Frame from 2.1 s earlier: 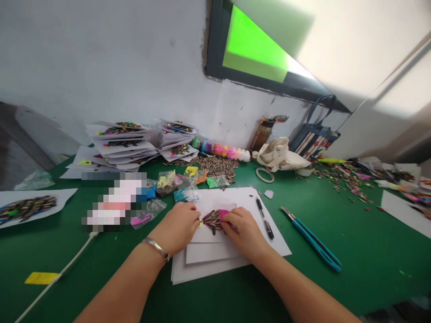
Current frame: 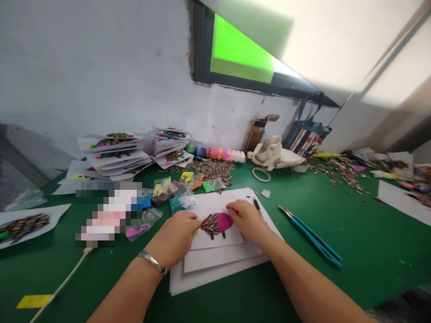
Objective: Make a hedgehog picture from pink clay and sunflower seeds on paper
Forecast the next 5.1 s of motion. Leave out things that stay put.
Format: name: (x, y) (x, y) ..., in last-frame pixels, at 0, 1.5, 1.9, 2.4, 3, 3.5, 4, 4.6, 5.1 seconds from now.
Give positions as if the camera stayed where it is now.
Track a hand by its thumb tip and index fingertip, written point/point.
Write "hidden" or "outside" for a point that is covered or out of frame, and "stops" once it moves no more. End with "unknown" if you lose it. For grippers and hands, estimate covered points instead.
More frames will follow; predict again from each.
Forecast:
striped sunflower seed: hidden hidden hidden (222, 177) (224, 214) (218, 214) stops
left hand: (198, 227)/(202, 233) (195, 230)/(198, 241) (190, 227)/(203, 221) (194, 223)/(200, 224) (197, 224)/(199, 228) (197, 224)/(199, 230) (198, 225)/(200, 230) (199, 225)/(199, 233) (199, 227)/(199, 234)
right hand: (232, 208)/(225, 210) (224, 219)/(213, 219) (238, 196)/(229, 195) (227, 181)/(224, 182) (230, 213)/(225, 213) (226, 212)/(218, 211) (226, 213)/(220, 215) (222, 215)/(216, 216) (225, 215)/(222, 219)

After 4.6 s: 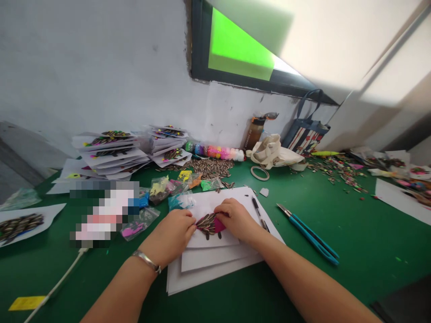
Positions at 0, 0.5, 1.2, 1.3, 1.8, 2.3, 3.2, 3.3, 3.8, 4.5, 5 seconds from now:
striped sunflower seed: hidden hidden hidden hidden (234, 187) (218, 218) (216, 220) stops
right hand: (220, 214)/(214, 215) (223, 214)/(220, 218) (236, 187)/(229, 189) (235, 184)/(230, 186) (238, 189)/(235, 191) (226, 217)/(220, 222) (227, 218)/(217, 222) (226, 218)/(217, 222) (222, 218)/(216, 225) (222, 218)/(220, 225) (247, 189)/(242, 189)

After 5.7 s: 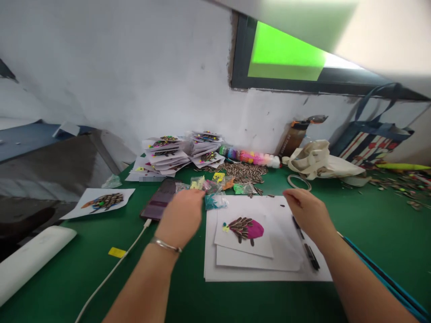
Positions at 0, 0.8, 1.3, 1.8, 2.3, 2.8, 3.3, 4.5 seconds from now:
striped sunflower seed: (282, 196) (275, 195) (270, 192) (260, 213) (249, 224) (248, 224) (250, 222) hidden
left hand: (197, 202)/(205, 196) (228, 210)/(233, 206) (226, 211)/(231, 211) (228, 211)/(232, 215) (229, 210)/(233, 210) (229, 216)/(232, 222) stops
right hand: (287, 196)/(282, 195) (282, 199)/(276, 200) (275, 192)/(271, 193) (266, 211)/(259, 213) (255, 224)/(249, 230) (254, 223)/(248, 228) (256, 221)/(251, 223) unknown

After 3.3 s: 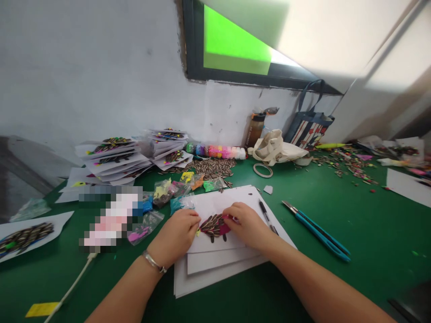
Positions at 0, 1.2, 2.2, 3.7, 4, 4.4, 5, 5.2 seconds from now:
striped sunflower seed: hidden hidden hidden hidden hidden (227, 184) (231, 220) (223, 227)
left hand: (199, 221)/(204, 226) (199, 223)/(204, 226) (200, 227)/(202, 236) stops

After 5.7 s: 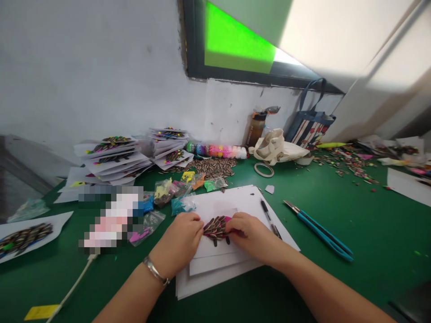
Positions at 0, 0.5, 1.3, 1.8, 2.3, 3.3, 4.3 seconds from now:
right hand: (234, 234)/(225, 237) (230, 233)/(224, 239) (235, 229)/(230, 236) (234, 220)/(225, 224) (235, 218)/(224, 218) (222, 185)/(222, 187) (236, 213)/(228, 214)

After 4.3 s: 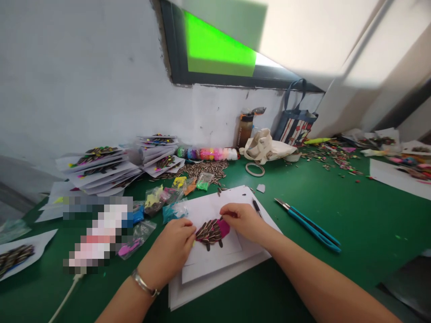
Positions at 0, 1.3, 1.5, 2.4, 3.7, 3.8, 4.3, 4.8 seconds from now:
striped sunflower seed: hidden hidden hidden (216, 184) (221, 222) stops
right hand: (227, 216)/(220, 217) (226, 217)/(223, 220) (226, 218)/(224, 223) (222, 192)/(219, 193) (228, 222)/(222, 224) (228, 223)/(222, 225) (227, 223)/(223, 225) (231, 215)/(228, 220)

